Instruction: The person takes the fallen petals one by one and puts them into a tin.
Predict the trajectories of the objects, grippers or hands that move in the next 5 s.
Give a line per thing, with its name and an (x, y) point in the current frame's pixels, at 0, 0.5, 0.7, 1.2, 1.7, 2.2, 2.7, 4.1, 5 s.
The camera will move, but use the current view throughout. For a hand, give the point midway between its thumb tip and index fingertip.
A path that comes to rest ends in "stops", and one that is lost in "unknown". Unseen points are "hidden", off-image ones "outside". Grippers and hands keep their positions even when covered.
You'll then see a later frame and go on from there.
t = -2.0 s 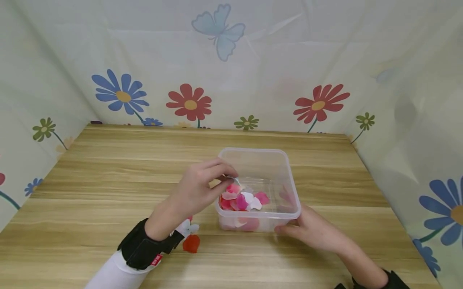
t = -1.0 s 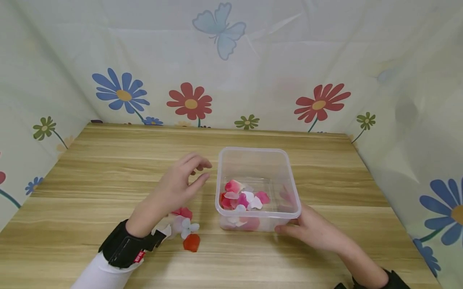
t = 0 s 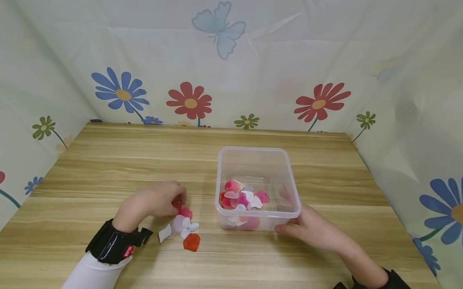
magenta petal: (178, 206) (178, 203) (180, 203) (185, 198) (199, 180) (216, 173) (231, 189) hidden hidden
left hand: (186, 206) (186, 204) (189, 201) (194, 193) (205, 179) (219, 172) (234, 186) (207, 190) (198, 209)

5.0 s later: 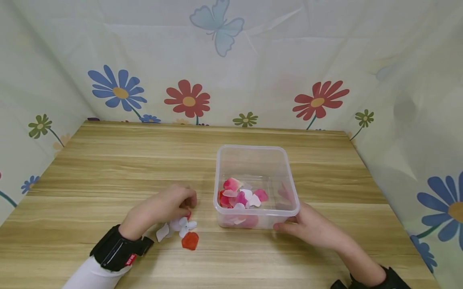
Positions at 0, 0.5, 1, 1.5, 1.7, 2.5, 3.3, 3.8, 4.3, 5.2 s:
coral pink petal: (188, 213) (186, 211) (186, 206) (190, 193) (191, 189) (205, 170) (227, 177) (232, 185) (230, 195) (230, 195)
left hand: (196, 208) (195, 206) (197, 200) (198, 189) (200, 185) (212, 167) (233, 174) (238, 182) (233, 179) (209, 178)

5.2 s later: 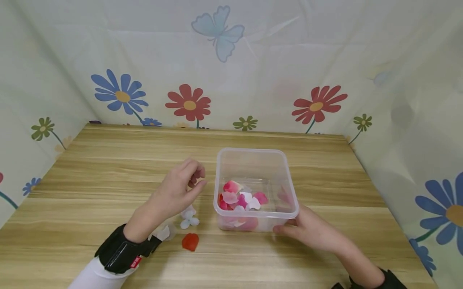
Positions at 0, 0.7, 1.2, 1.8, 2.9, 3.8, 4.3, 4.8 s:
pale blue-white lobed petal: (190, 222) (190, 222) (192, 220) (193, 223) (198, 203) (208, 172) (226, 177) (237, 184)
left hand: (210, 180) (200, 212) (199, 217) (198, 215) (201, 200) (210, 171) (228, 176) (235, 182)

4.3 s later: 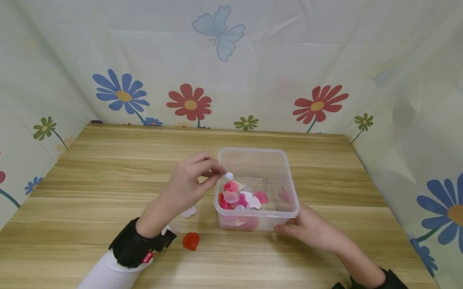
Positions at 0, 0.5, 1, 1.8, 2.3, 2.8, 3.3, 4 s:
pale blue-white lobed petal: (227, 177) (237, 184) (228, 207) stops
pale pink petal: (189, 212) (189, 212) (189, 212) (189, 212) (189, 212) (189, 209) (189, 209) (194, 199)
left hand: (229, 176) (236, 181) (234, 180) (211, 176) (203, 197) (198, 207) (197, 208) (204, 197)

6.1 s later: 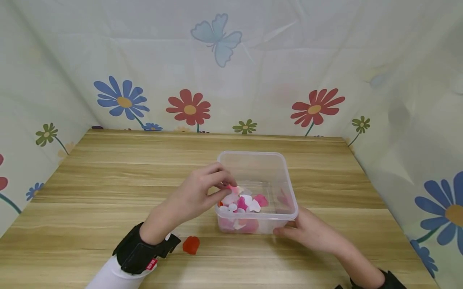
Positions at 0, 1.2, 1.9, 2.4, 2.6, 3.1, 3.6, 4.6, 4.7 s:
broad red petal: (191, 245) (191, 245) (191, 245) (193, 241) (192, 236) (193, 229) (192, 217) (201, 178) (203, 177)
left hand: (237, 190) (212, 190) (206, 234) (205, 239) (202, 236) (201, 228) (202, 215) (209, 175) (211, 174)

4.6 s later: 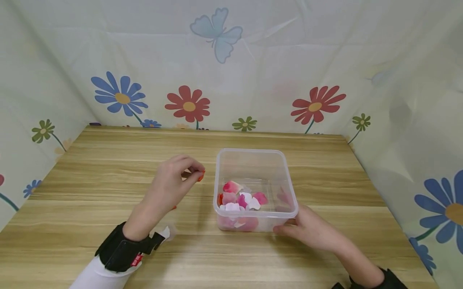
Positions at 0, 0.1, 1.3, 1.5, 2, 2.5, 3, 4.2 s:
broad red petal: (200, 177) (203, 176) (243, 203) stops
left hand: (208, 173) (210, 172) (240, 186) (239, 184) (217, 173) (201, 173) (191, 184) (180, 204)

